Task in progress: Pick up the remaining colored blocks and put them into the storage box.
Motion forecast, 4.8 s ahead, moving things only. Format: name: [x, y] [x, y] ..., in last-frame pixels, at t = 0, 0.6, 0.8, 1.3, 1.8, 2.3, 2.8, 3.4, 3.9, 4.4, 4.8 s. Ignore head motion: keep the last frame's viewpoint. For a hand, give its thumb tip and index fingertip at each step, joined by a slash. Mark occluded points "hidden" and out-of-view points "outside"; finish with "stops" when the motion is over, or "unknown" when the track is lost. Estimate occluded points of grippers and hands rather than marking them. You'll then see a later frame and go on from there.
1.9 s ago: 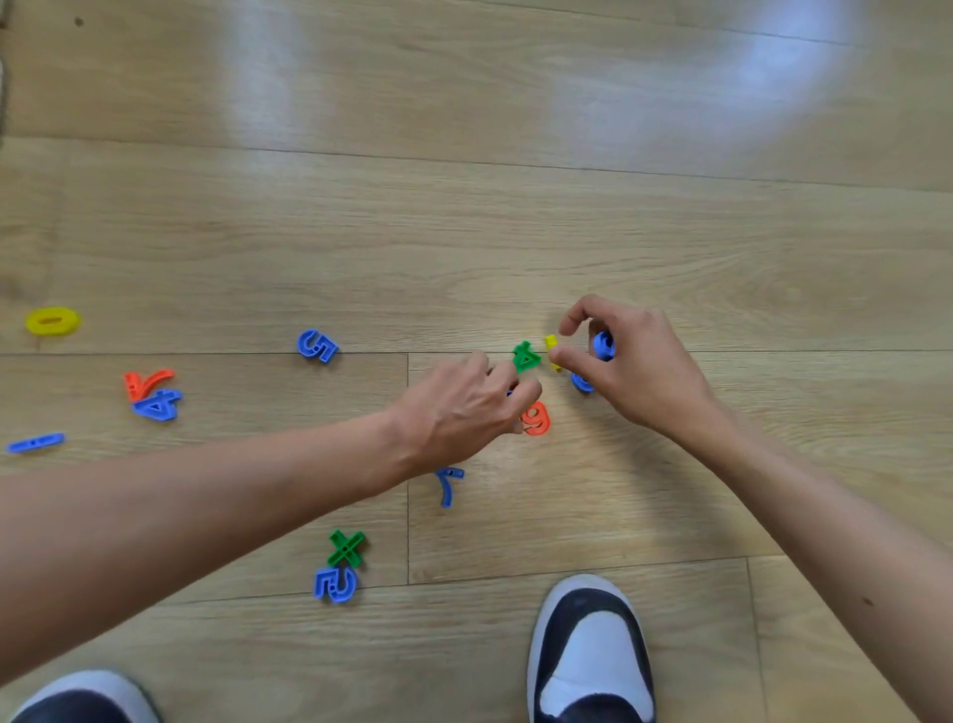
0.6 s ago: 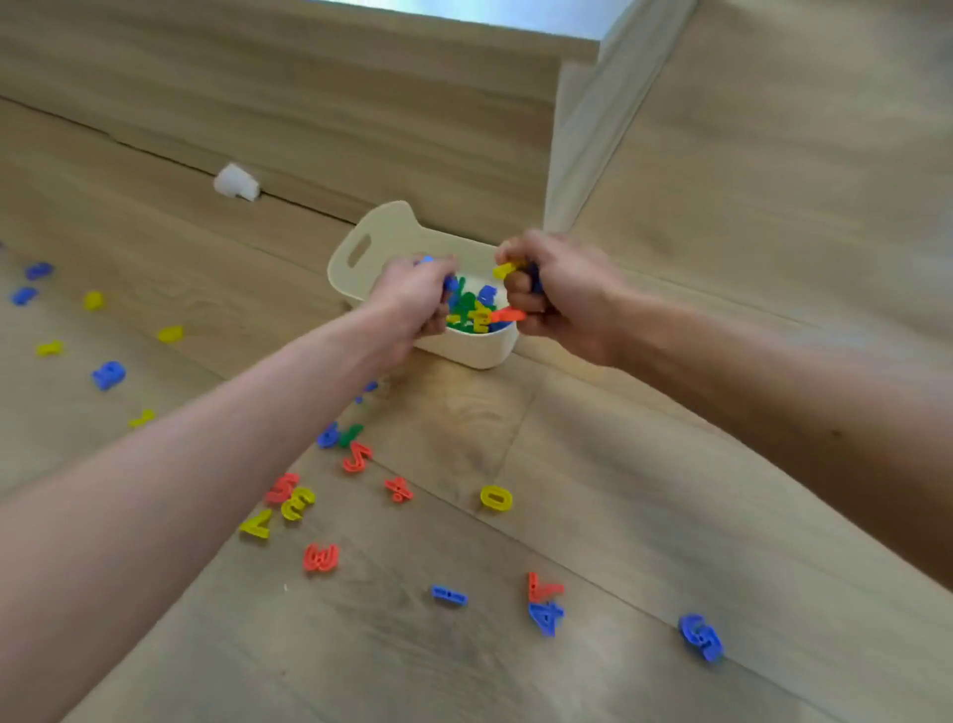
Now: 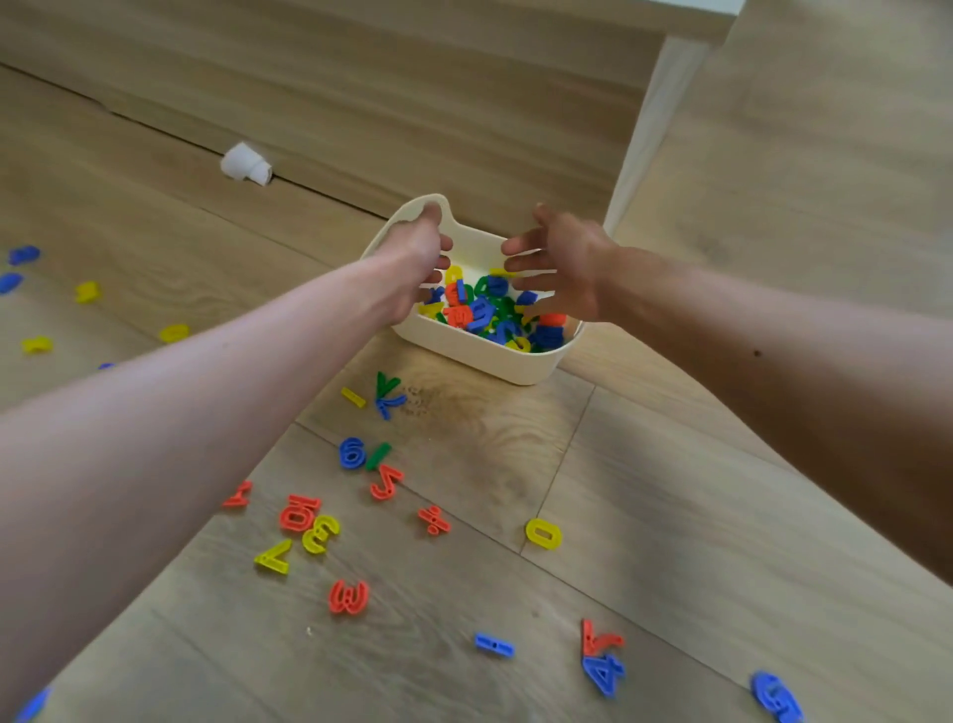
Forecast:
blue number 5: [776, 696] [776, 696] outside outside outside outside outside outside outside outside outside
left hand: [431, 205]/[456, 248] [793, 497]/[781, 511] outside/[872, 689] outside outside outside outside outside outside outside outside
right hand: [533, 215]/[501, 259] [851, 467]/[806, 486] outside outside outside outside outside outside outside [772, 719]/outside outside/[747, 714]

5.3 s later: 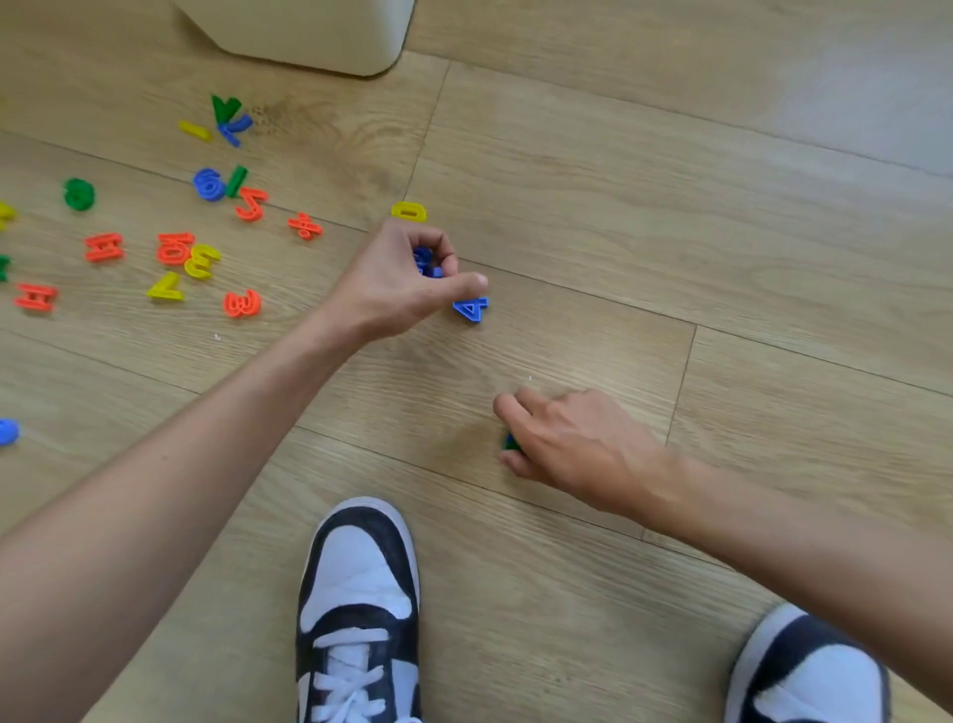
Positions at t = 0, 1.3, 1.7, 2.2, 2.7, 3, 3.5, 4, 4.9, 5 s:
blue number 5: [426, 261] [405, 235] hidden hidden hidden hidden hidden hidden hidden hidden
green cross piece: [511, 441] [542, 326] [416, 41] outside hidden hidden hidden hidden hidden hidden
blue number 2: hidden [555, 324] [398, 39] outside hidden hidden hidden hidden hidden hidden
orange number 9: hidden [567, 347] [471, 157] outside hidden hidden hidden hidden hidden hidden
orange number 7: hidden [446, 220] [280, 4] outside hidden hidden hidden hidden hidden hidden
blue number 4: [471, 309] [431, 271] [280, 48] hidden hidden hidden hidden hidden hidden hidden
bunch of green, blue and yellow pieces: [223, 121] [223, 121] [223, 121] [223, 121] [223, 121] [223, 121] [230, 118] [207, 109] [144, 137] [152, 152]
orange cross piece: [304, 227] [304, 227] [304, 227] [304, 227] [304, 227] [304, 227] [298, 221] [297, 198] hidden hidden
left hand: [484, 283]/[447, 289] [439, 218]/[439, 236] outside/[275, 11] outside outside [131, 5]/[154, 23] [247, 130]/[230, 96] [209, 118]/[214, 107] [138, 110]/[130, 112] [158, 127]/[153, 123]
right hand: [499, 449]/[514, 415] [515, 326]/[533, 337] [401, 20]/[402, 40] outside outside [300, 98]/[287, 81] [268, 202]/[267, 186] [285, 169]/[263, 163] [317, 200]/[341, 172] [370, 235]/[383, 194]

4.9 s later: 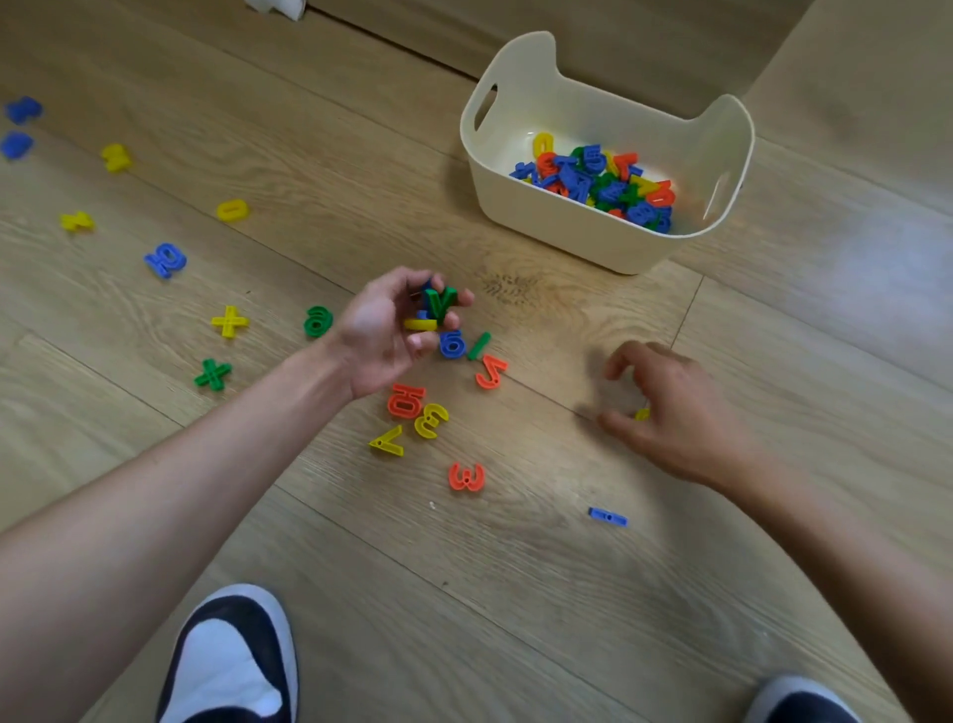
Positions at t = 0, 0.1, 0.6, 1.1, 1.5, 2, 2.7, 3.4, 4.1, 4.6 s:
yellow number 0: [642, 413] [642, 413] [628, 410] [477, 367] [501, 374] [519, 387] [580, 275] [646, 151] hidden hidden
blue bar piece: [608, 517] [608, 517] [608, 517] [608, 517] [608, 517] [608, 517] [608, 517] [608, 517] [608, 517] [506, 482]
blue number 6: [451, 343] [451, 343] [447, 335] [437, 313] [480, 324] hidden hidden hidden hidden hidden
green bar piece: [478, 346] [478, 346] [478, 346] [478, 346] [483, 337] hidden hidden [591, 119] hidden hidden
orange number 2: [491, 373] [491, 373] [491, 373] hidden hidden hidden hidden [632, 150] hidden hidden
left hand: [429, 279]/[435, 290] [437, 294]/[449, 300] [467, 344]/[437, 312] [443, 317]/[435, 304] [475, 330]/[476, 310] [494, 350]/[495, 317] [478, 334]/[484, 315] [591, 73]/[587, 86] [430, 387]/[442, 369] [399, 462]/[421, 389]
right hand: [589, 407]/[607, 377] [619, 440]/[634, 398] [610, 420]/[624, 403] [466, 369]/[482, 340] [492, 382]/[512, 365] [511, 390]/[531, 377] [525, 388]/[544, 375] [654, 101]/[624, 141] [578, 510]/[573, 480] [516, 492]/[512, 484]

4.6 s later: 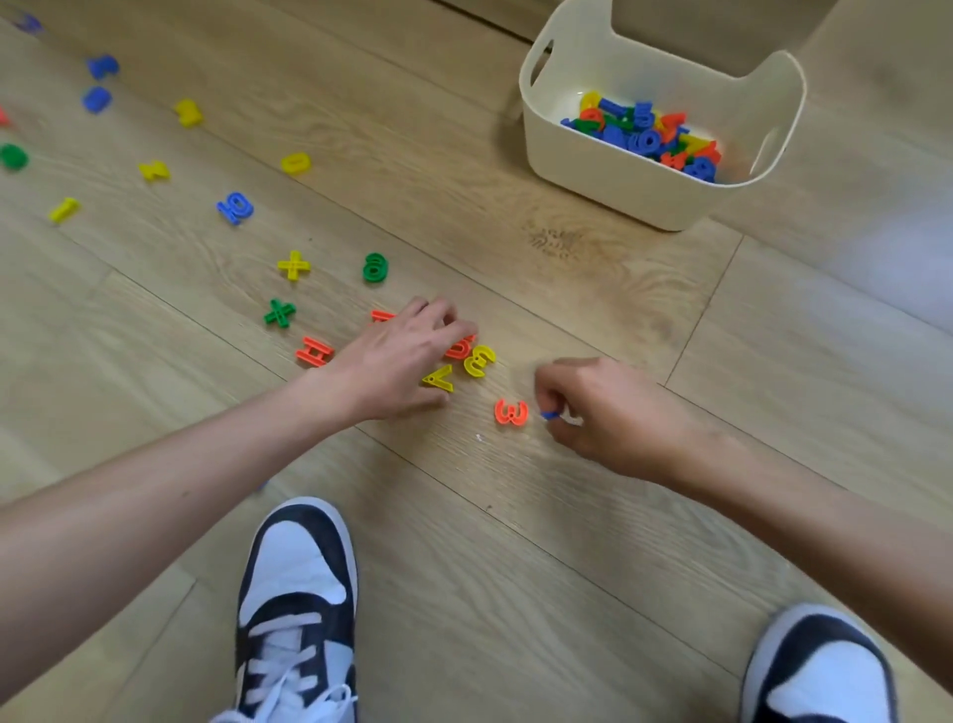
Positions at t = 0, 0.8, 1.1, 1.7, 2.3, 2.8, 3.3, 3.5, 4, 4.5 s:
blue bar piece: [551, 414] [477, 360] [469, 354] [456, 332] [512, 161] [683, 79] hidden hidden hidden hidden
orange number 3: [511, 413] [488, 367] [477, 362] [462, 340] [566, 211] [658, 95] hidden hidden hidden hidden
yellow number 3: [479, 359] [471, 370] [462, 360] [446, 343] [503, 175] hidden hidden hidden hidden hidden
orange number 10: [460, 347] [404, 327] [398, 325] [410, 335] [470, 183] [626, 33] hidden hidden hidden hidden
yellow V-shaped piece: [438, 379] [381, 347] [376, 342] [413, 291] [459, 228] [608, 81] hidden hidden hidden hidden
orange equals sign: [383, 316] hidden hidden [400, 328] hidden hidden hidden hidden hidden hidden
orange equals sign: [314, 352] [314, 352] [314, 352] [314, 352] [314, 352] [314, 352] [314, 352] [314, 352] [311, 350] [361, 257]
blue number 9: [251, 478] [251, 478] [251, 478] [251, 478] [251, 478] [251, 478] [251, 478] [251, 478] [274, 471] [288, 311]
left hand: [449, 398]/[471, 332] [404, 342]/[421, 310] [391, 342]/[410, 302] [392, 327]/[406, 320] [480, 192]/[470, 194] [626, 52]/[620, 42] [424, 78]/[432, 77] [222, 235]/[233, 234] [281, 465]/[263, 432] [293, 314]/[281, 274]
right hand: [562, 422]/[559, 412] [481, 365]/[479, 357] [469, 360]/[475, 345] [443, 342]/[455, 331] [494, 176]/[520, 168] [672, 53]/[685, 61] [501, 71]/[500, 83] [321, 236]/[322, 228] [296, 353]/[305, 331] [353, 264]/[357, 251]

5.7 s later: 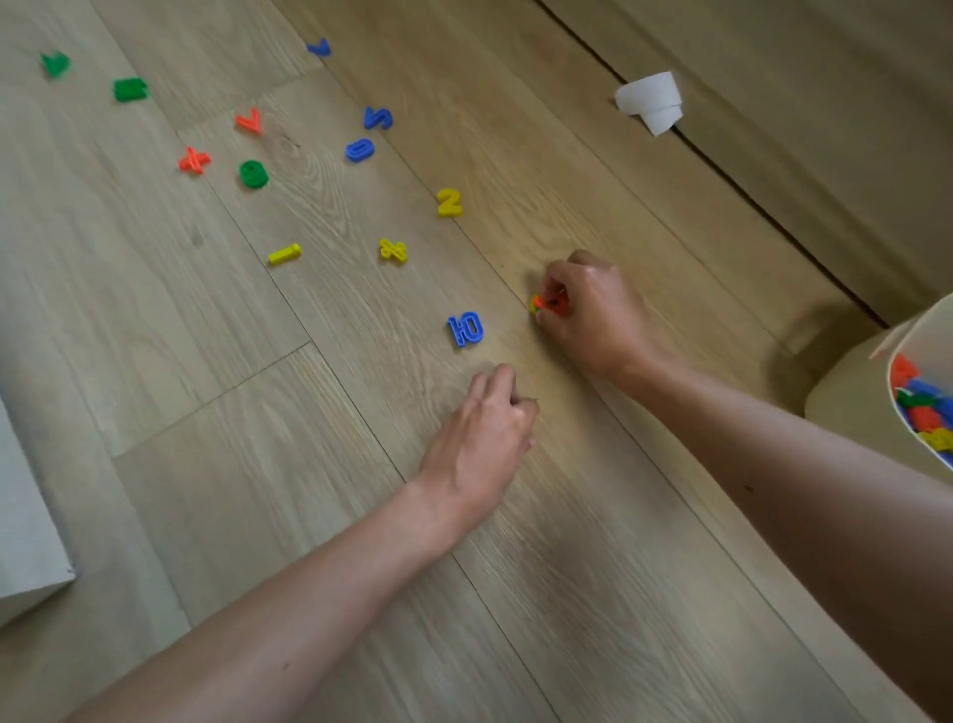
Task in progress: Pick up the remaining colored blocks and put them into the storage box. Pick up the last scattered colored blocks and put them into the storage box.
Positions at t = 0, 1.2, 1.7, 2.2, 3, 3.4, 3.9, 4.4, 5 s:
orange equals sign: [551, 303] [461, 332] [545, 290] [530, 301] outside hidden hidden hidden hidden
blue number 9: hidden [293, 232] [342, 226] [408, 264] [829, 322] outside hidden hidden hidden
blue number 10: [466, 328] [474, 341] [552, 303] [668, 328] outside outside hidden hidden hidden
yellow number 0: [536, 309] [536, 309] [532, 303] [647, 319] outside outside hidden hidden hidden
yellow bar piece: [283, 253] hidden hidden hidden hidden outside hidden hidden hidden
yellow division sign: [393, 250] [393, 250] [393, 250] [411, 275] [869, 348] outside hidden hidden hidden
left hand: [534, 433]/[526, 415] [297, 236]/[285, 230] [354, 226]/[337, 225] [411, 269]/[395, 259] [879, 321]/[813, 362] outside outside [505, 180]/[518, 209] [206, 80]/[213, 91]
right hand: [544, 311]/[549, 305] [456, 335]/[462, 332] [534, 303]/[539, 291] [529, 304]/[533, 289] outside outside outside [694, 239]/[677, 228] outside

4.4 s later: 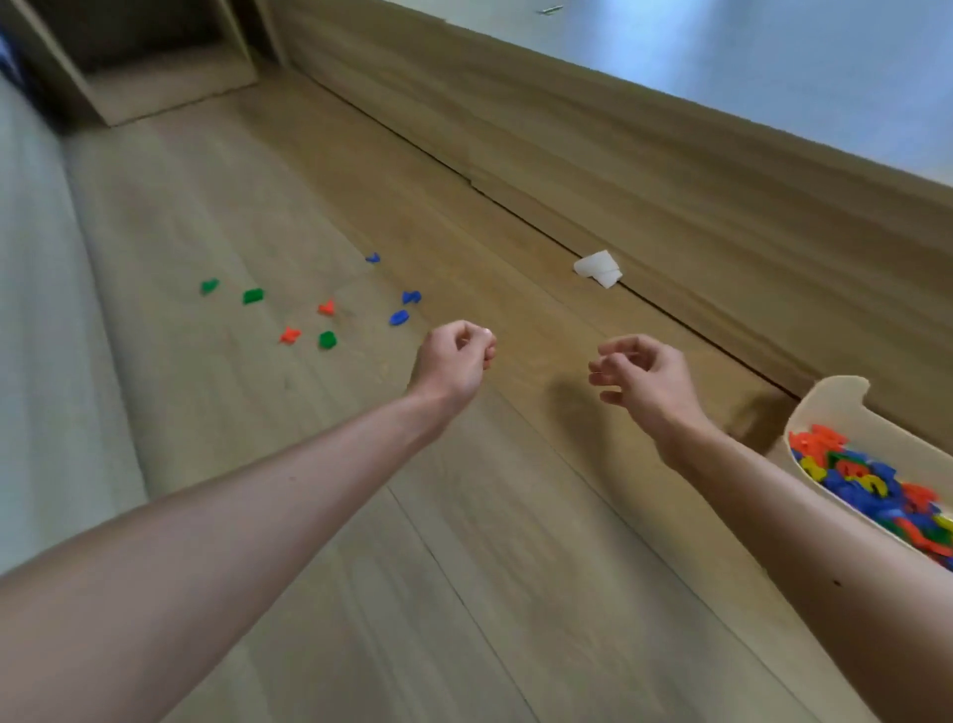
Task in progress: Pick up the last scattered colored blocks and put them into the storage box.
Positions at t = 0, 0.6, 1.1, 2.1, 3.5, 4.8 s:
blue V-shaped piece: [372, 258] [372, 258] [358, 271] [327, 300] [333, 342] hidden
green number 8: [326, 340] [326, 340] [326, 340] [326, 340] hidden [455, 344]
green equals sign: [253, 295] [253, 295] [253, 295] [276, 307] [287, 332] hidden
green V-shaped piece: [209, 286] [209, 286] [209, 286] [275, 306] [286, 328] hidden
left hand: [487, 333]/[496, 349] [313, 292]/[317, 297] [238, 282]/[240, 282] [284, 306]/[276, 298] [303, 327]/[296, 319] [392, 326]/[406, 309]
right hand: [610, 357]/[600, 351] [371, 223]/[366, 219] [351, 243]/[347, 236] [318, 300]/[316, 298] [336, 331]/[325, 333] [456, 346]/[448, 337]

